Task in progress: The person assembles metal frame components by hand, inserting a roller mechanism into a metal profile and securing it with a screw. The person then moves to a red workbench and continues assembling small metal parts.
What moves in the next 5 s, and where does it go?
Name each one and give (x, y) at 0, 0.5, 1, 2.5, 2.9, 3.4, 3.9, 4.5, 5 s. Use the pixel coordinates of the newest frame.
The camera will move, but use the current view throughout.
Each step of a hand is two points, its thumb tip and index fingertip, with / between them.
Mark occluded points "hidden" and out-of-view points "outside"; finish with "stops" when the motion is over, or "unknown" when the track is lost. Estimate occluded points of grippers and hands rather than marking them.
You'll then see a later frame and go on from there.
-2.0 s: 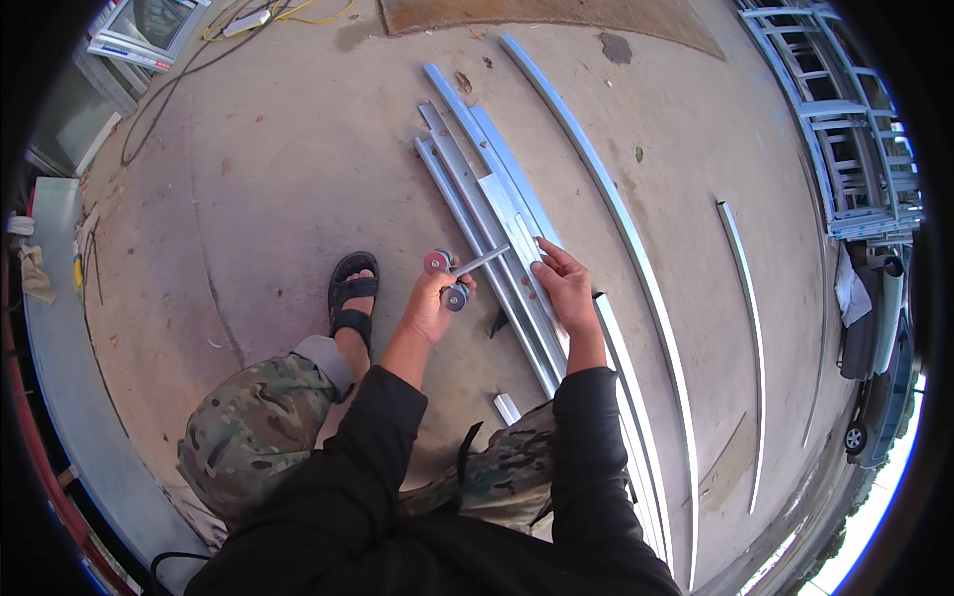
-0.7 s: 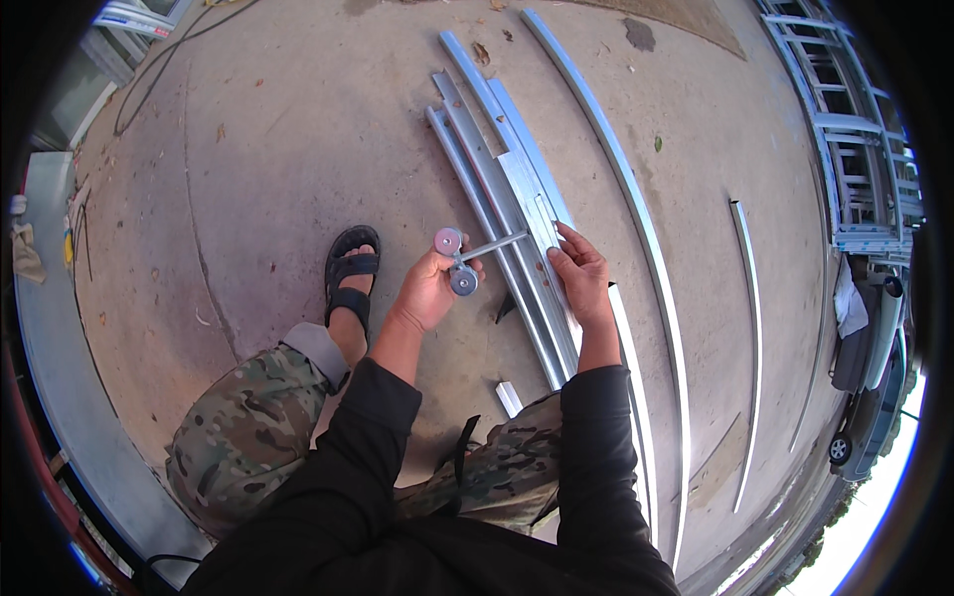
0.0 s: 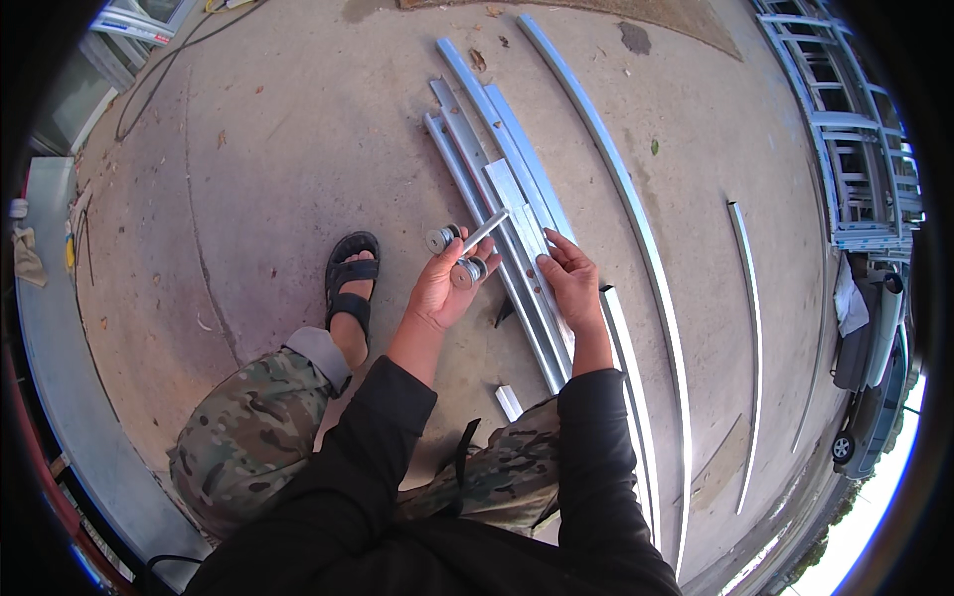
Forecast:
metal roller assembly with threaded bolt: (461, 252) (491, 220) (494, 221) (496, 230) (498, 232) (497, 234) (498, 236) (497, 235) (487, 237)
short aluminium profile: (526, 231) (510, 237) (509, 238) (507, 243) (510, 244) (509, 245) (510, 246) (511, 245) (504, 250)
small metal mounting bracket: (534, 226) (528, 246) (536, 250) (578, 223) (581, 227) (581, 234) (583, 240) (563, 245) (536, 258)
left hand: (456, 241)/(463, 235) (499, 209)/(494, 194) (501, 202)/(502, 194) (506, 216)/(504, 209) (509, 217)/(505, 208) (510, 220)/(507, 212) (511, 223)/(509, 214) (510, 219)/(509, 212) (499, 224)/(499, 216)
right hand: (539, 259)/(542, 232) (524, 260)/(532, 236) (545, 253)/(537, 246) (585, 222)/(567, 207) (588, 226)/(573, 211) (582, 241)/(577, 216) (595, 233)/(589, 212) (578, 252)/(575, 229) (539, 269)/(542, 254)

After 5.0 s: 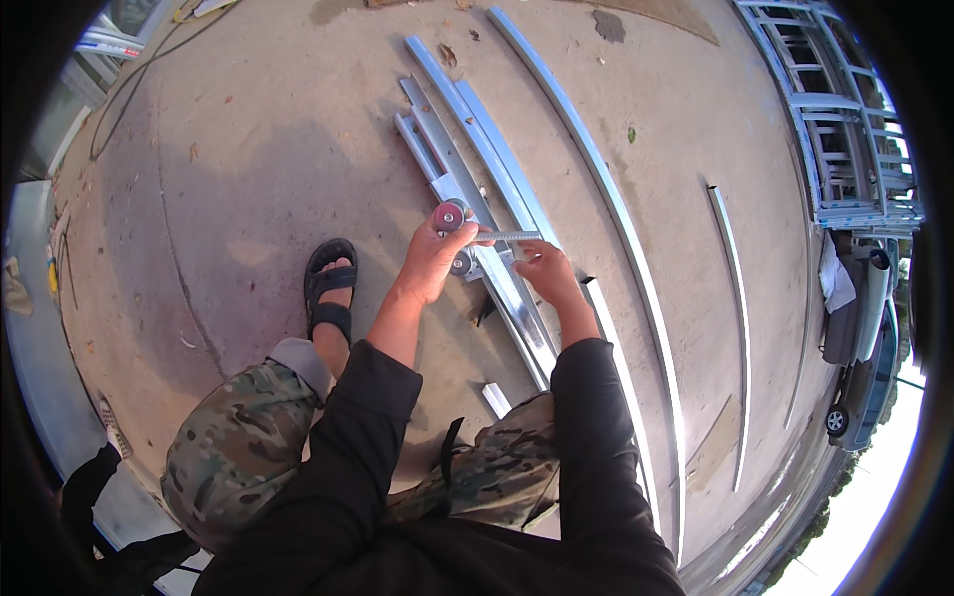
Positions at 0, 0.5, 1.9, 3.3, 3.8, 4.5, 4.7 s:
metal roller assembly with threaded bolt: (462, 237) (462, 234) (444, 236) (439, 242) (438, 255) (455, 273) (450, 281)
left hand: (474, 223)/(474, 215) (470, 219)/(472, 212) (442, 218)/(453, 211) (427, 216)/(439, 223) (436, 234)/(443, 245) (457, 262)/(457, 259) (447, 260)/(457, 262)
right hand: (518, 264)/(520, 248) (520, 256)/(524, 253) (515, 268)/(502, 274) (504, 273)/(494, 277) (487, 287)/(493, 283) (506, 267)/(489, 272) (505, 271)/(492, 271)

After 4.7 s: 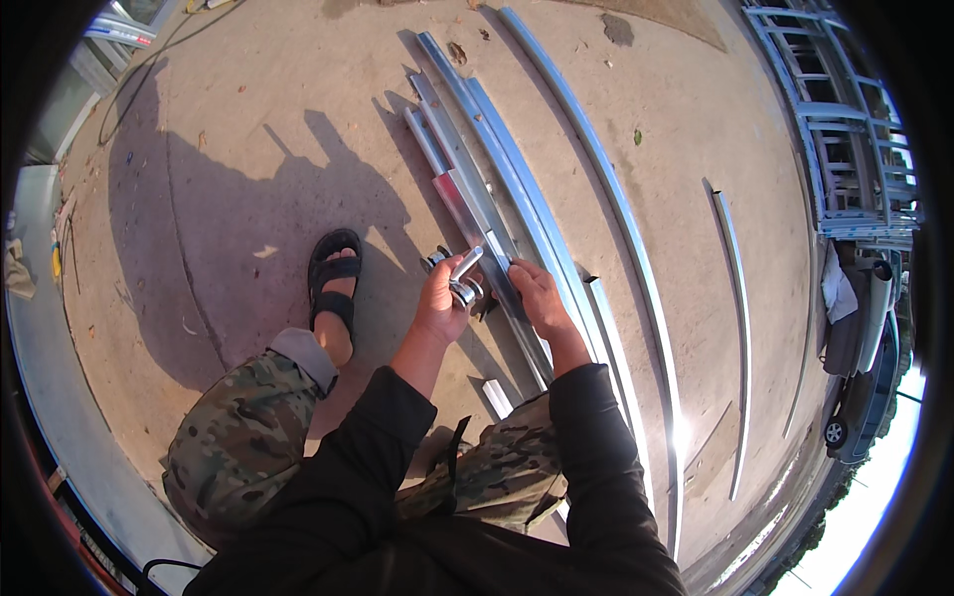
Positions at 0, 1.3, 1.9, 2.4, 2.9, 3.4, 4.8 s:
metal roller assembly with threaded bolt: (456, 277) (548, 260) (569, 273) (547, 277) (536, 263) (529, 260) (522, 265)
left hand: (454, 255)/(464, 257) (491, 243)/(503, 229) (495, 253)/(476, 249) (502, 253)/(505, 244) (509, 251)/(515, 251) (507, 250)/(512, 250) (505, 264)/(513, 263)
right hand: (511, 268)/(498, 268) (561, 259)/(564, 242) (598, 250)/(566, 245) (559, 260)/(538, 262) (555, 255)/(549, 241) (538, 257)/(541, 244) (530, 262)/(541, 255)

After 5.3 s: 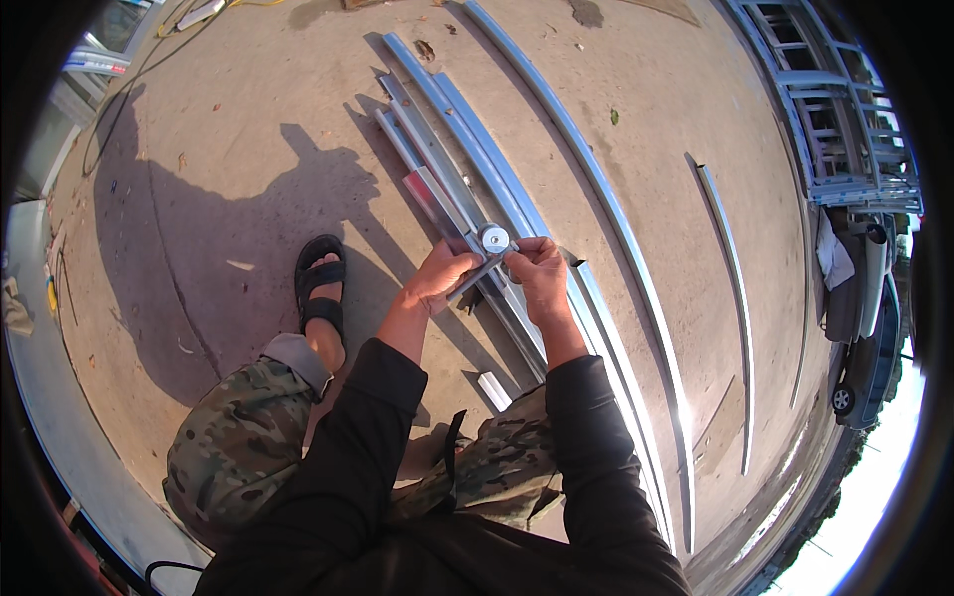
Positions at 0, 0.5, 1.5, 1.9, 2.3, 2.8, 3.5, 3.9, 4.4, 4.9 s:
metal roller assembly with threaded bolt: (499, 258) (506, 256) (550, 236) (545, 232) (563, 231) (512, 253) stops
right hand: (506, 253)/(519, 246) (511, 253)/(523, 245) (560, 236)/(572, 230) (551, 230)/(565, 221) (569, 231)/(577, 227) (521, 248)/(531, 244) stops

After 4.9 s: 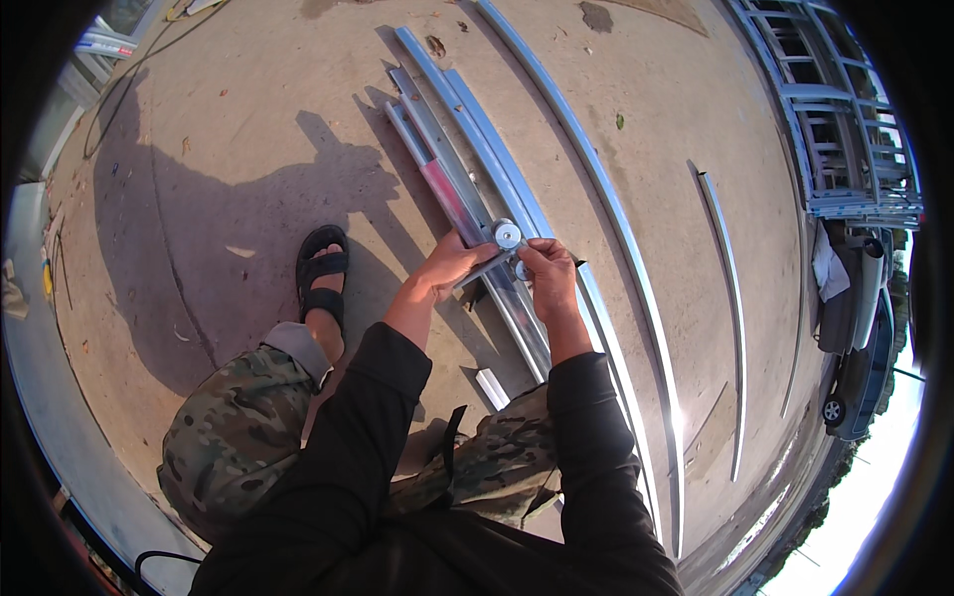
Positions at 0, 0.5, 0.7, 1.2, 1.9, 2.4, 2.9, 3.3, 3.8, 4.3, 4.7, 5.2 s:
left hand: (497, 245)/(499, 234) (495, 245)/(497, 235) (495, 245)/(497, 236) (495, 246)/(497, 234) (494, 249)/(493, 234) (493, 250)/(495, 238) (493, 251)/(499, 246) (484, 257)/(494, 252) (482, 257)/(491, 252) (488, 252)/(493, 251) (486, 254)/(496, 253) (481, 258)/(488, 248)
right hand: (521, 248)/(529, 244) (523, 250)/(526, 244) (524, 250)/(527, 244) (522, 246)/(528, 243) (521, 246)/(527, 244) (520, 247)/(528, 244) (518, 253)/(526, 249) (504, 258)/(515, 245) (504, 266)/(511, 245) (535, 252)/(542, 236) (537, 259)/(530, 244) (508, 285)/(510, 243)

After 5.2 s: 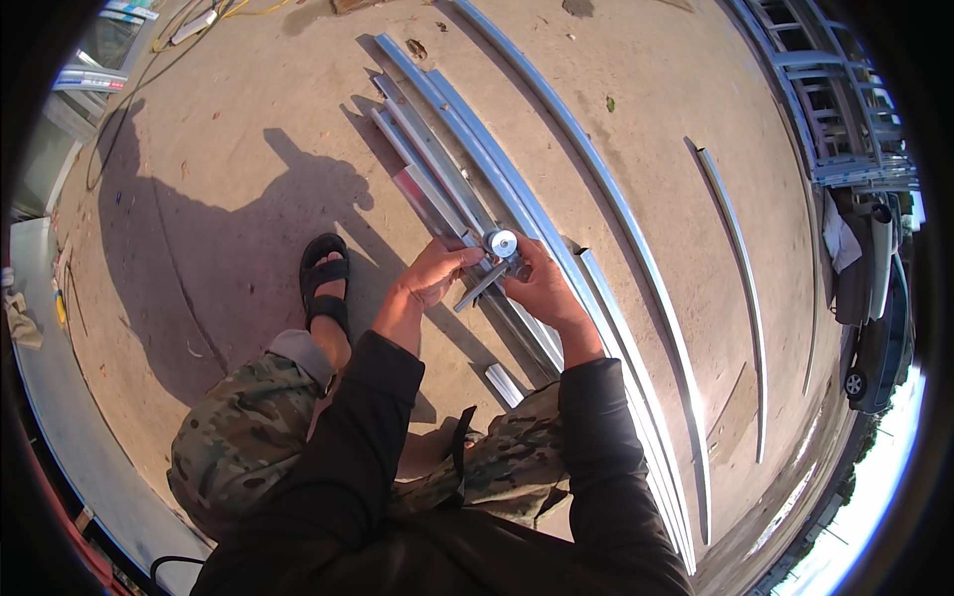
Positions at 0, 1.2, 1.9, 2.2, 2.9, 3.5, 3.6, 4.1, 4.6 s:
metal roller assembly with threaded bolt: (505, 259) (506, 249) (513, 242) (515, 240) (519, 239) (523, 238) (523, 238) (520, 235) (521, 230)
short aluminium profile: (452, 234) (452, 233) (459, 231) (463, 229) (466, 228) (469, 225) stops
left hand: (478, 253)/(485, 242) (482, 254)/(494, 244) (490, 248)/(497, 254) (493, 245)/(501, 246) (490, 253)/(502, 246) (495, 249)/(502, 245) (495, 249)/(501, 245) (497, 252)/(503, 237) (506, 245)/(509, 244)
right hand: (507, 277)/(506, 236) (504, 254)/(499, 251) (510, 246)/(502, 246) (520, 237)/(508, 240) (529, 239)/(513, 242) (529, 239)/(516, 235) (529, 239)/(517, 236) (528, 232)/(519, 236) (518, 229)/(512, 227)

